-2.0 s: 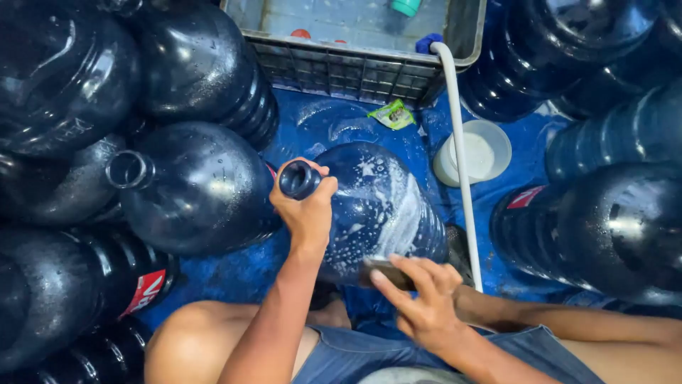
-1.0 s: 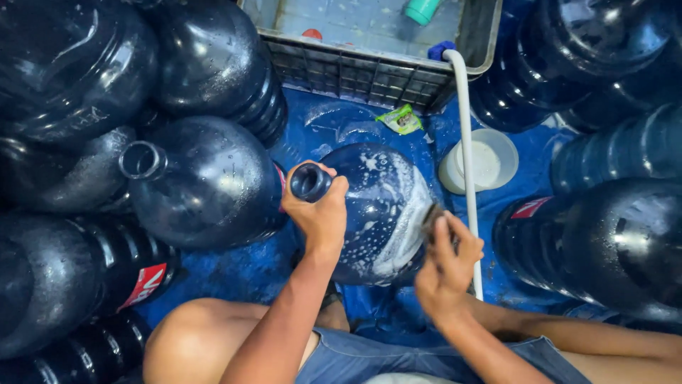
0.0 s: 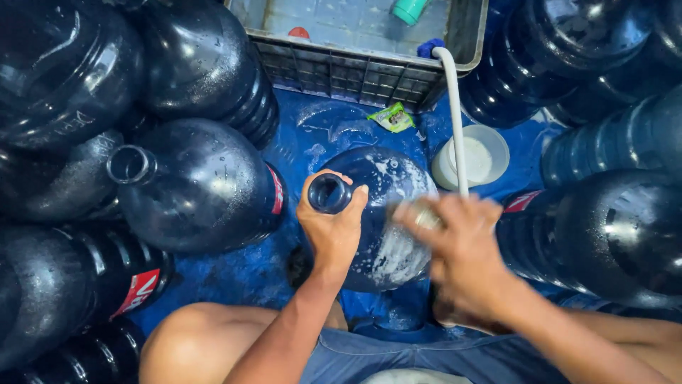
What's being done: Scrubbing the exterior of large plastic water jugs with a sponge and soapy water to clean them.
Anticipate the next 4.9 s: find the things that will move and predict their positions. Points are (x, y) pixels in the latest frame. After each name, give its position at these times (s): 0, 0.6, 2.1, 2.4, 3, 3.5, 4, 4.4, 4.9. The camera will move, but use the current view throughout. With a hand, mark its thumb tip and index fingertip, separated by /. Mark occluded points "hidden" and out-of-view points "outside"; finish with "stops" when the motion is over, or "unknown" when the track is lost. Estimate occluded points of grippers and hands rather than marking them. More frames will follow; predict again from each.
large blue plastic water jug: (371, 217) (380, 221) (383, 233) (380, 233) (370, 225) (367, 221) (367, 224) (368, 228) (378, 228)
small scrub brush: (418, 217) (407, 274) (413, 210) (421, 217) (419, 240) (428, 244) (426, 211) (419, 209) (396, 266)
left hand: (363, 191)/(345, 186) (336, 200)/(322, 178) (364, 218)/(354, 199) (359, 219)/(349, 200) (338, 193)/(323, 177) (329, 189)/(314, 174) (336, 192)/(323, 176) (349, 201)/(336, 185) (353, 203)/(343, 188)
right hand: (429, 252)/(395, 212) (409, 296)/(399, 274) (423, 235)/(404, 200) (436, 250)/(409, 212) (426, 255)/(413, 237) (429, 250)/(422, 240) (430, 237)/(425, 208) (430, 237)/(410, 202) (416, 296)/(388, 266)

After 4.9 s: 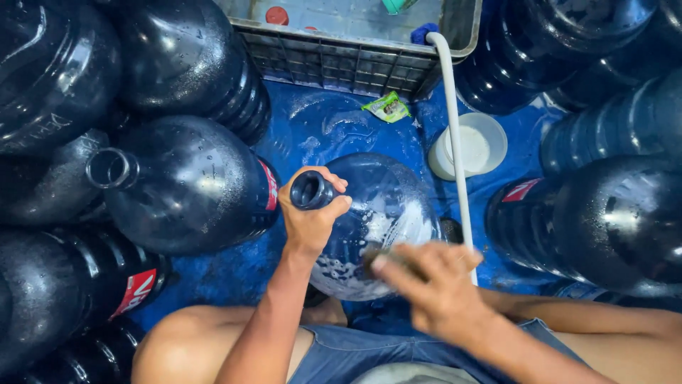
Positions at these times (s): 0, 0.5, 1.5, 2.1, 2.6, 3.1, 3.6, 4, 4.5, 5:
large blue plastic water jug: (370, 224) (365, 226) (360, 230) (363, 242) (364, 238) (367, 242) (364, 232) (353, 236) (355, 229) (363, 226)
small scrub brush: (388, 262) (385, 201) (408, 234) (424, 207) (395, 259) (419, 199) (393, 221) (420, 225) (418, 234) (403, 246)
left hand: (344, 200)/(333, 184) (358, 202)/(346, 191) (334, 191)/(321, 177) (349, 207)/(338, 196) (353, 208)/(346, 200) (366, 211)/(358, 203) (357, 190)/(331, 181) (336, 180)/(324, 177) (321, 177)/(312, 173) (338, 196)/(328, 185)
right hand: (409, 293)/(380, 263) (400, 234)/(370, 197) (409, 252)/(404, 233) (435, 223)/(411, 199) (421, 282)/(373, 259) (439, 226)/(403, 193) (411, 255)/(378, 220) (424, 243)/(415, 224) (416, 258)/(417, 233) (410, 259)/(395, 242)

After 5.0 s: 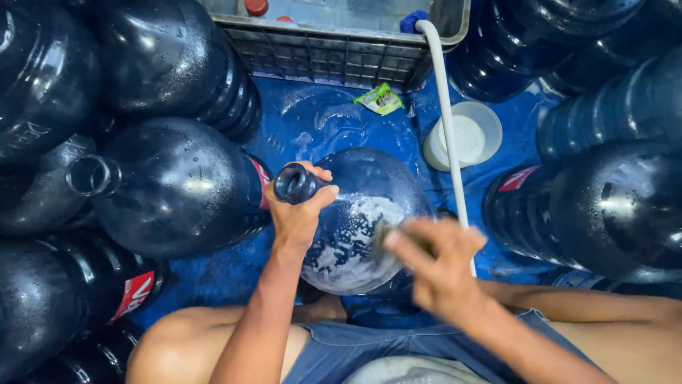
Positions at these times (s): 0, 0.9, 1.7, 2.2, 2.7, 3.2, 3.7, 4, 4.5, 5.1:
large blue plastic water jug: (357, 221) (360, 221) (363, 232) (368, 237) (370, 234) (350, 228) (351, 230) (352, 230) (351, 234) (358, 233)
small scrub brush: (396, 240) (420, 242) (407, 255) (416, 206) (399, 197) (407, 237) (407, 235) (395, 267) (410, 221) (386, 279)
left hand: (331, 192)/(320, 181) (335, 189)/(315, 180) (344, 208)/(336, 192) (352, 213)/(345, 198) (367, 206)/(347, 162) (329, 171)/(300, 167) (313, 185)/(302, 181) (314, 184)/(305, 180) (323, 188)/(310, 181) (331, 189)/(317, 180)
right hand: (404, 253)/(388, 237) (424, 258)/(412, 243) (426, 280)/(396, 253) (441, 238)/(404, 205) (409, 221)/(387, 189) (408, 262)/(398, 236) (414, 251)/(404, 234) (398, 281)/(383, 267) (419, 249)/(400, 221) (398, 307)/(374, 278)

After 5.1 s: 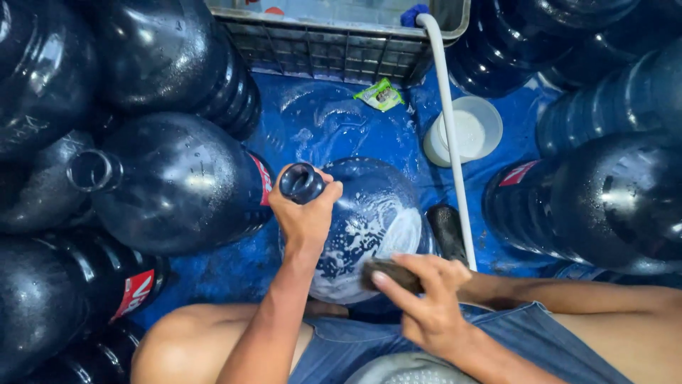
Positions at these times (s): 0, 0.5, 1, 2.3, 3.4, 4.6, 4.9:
large blue plastic water jug: (360, 230) (364, 227) (371, 229) (366, 230) (362, 238) (372, 231) (377, 229)
small scrub brush: (389, 275) (428, 222) (408, 217) (434, 261) (408, 259) (436, 219) (432, 254)
left hand: (333, 186)/(320, 177) (338, 198)/(323, 181) (357, 203)/(345, 185) (340, 201)/(328, 183) (345, 218)/(335, 197) (352, 238)/(347, 222) (355, 237)/(349, 221)
right hand: (400, 303)/(376, 275) (437, 248)/(424, 223) (418, 250)/(397, 209) (432, 272)/(429, 257) (424, 284)/(395, 258) (438, 246)/(423, 215) (439, 279)/(423, 251)

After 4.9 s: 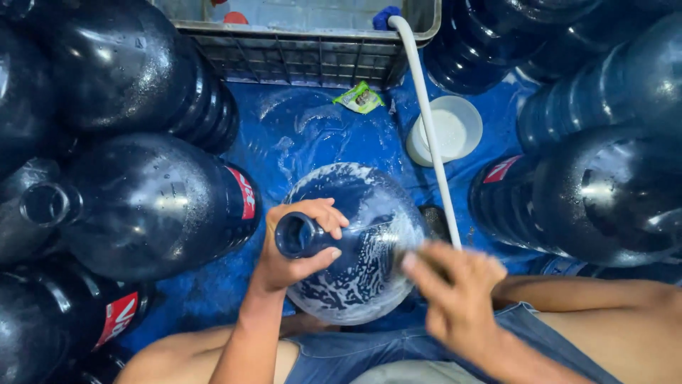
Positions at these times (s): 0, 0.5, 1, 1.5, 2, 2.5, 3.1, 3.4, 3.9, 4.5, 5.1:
large blue plastic water jug: (356, 242) (358, 248) (346, 242) (339, 238) (343, 234) (341, 240) (347, 243) (344, 245) (341, 247) (339, 225) (322, 212)
small scrub brush: (416, 262) (383, 207) (408, 271) (409, 216) (377, 274) (414, 260) (379, 276) (387, 238) (402, 250) (454, 132) (368, 176)
left hand: (335, 252)/(326, 237) (373, 260)/(364, 241) (323, 213)/(301, 200) (311, 205)/(293, 192) (314, 213)/(296, 193) (312, 228)/(301, 208) (323, 233)/(312, 211) (336, 232)/(324, 222) (330, 237)/(315, 226) (292, 213)/(257, 173) (272, 182)/(249, 178)
right hand: (425, 287)/(407, 261) (388, 239)/(373, 198) (414, 291)/(397, 274) (412, 243)/(401, 216) (387, 296)/(363, 275) (413, 272)/(408, 257) (397, 297)/(374, 272) (411, 258)/(372, 242) (435, 256)/(396, 252) (447, 139)/(450, 130) (377, 193)/(370, 169)

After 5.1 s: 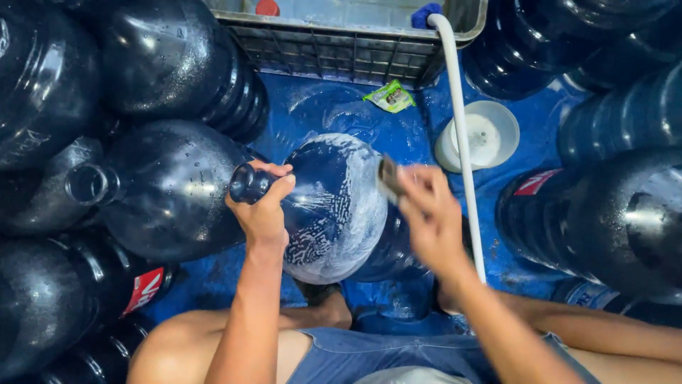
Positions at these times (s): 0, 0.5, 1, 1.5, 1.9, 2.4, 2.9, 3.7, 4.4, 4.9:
large blue plastic water jug: (343, 211) (341, 217) (364, 227) (368, 237) (366, 230) (359, 215) (359, 220) (364, 213) (375, 194) (399, 142)
small scrub brush: (392, 179) (389, 234) (401, 236) (388, 171) (421, 186) (400, 269) (403, 269) (379, 274) (388, 286) (667, 187)
left hand: (296, 178)/(274, 173) (305, 191)/(291, 178) (348, 212)/(329, 199) (367, 215)/(342, 206) (353, 211)/(336, 204) (319, 188)/(293, 181) (316, 195)/(295, 191) (310, 184)/(294, 176) (268, 182)/(253, 176) (216, 183)/(200, 178)
right hand: (400, 197)/(394, 173) (400, 254)/(388, 234) (407, 283)/(396, 231) (399, 186)/(375, 168) (431, 215)/(413, 179) (406, 277)/(397, 261) (403, 278)/(396, 269) (380, 280)/(377, 270) (396, 287)/(395, 281) (652, 208)/outside

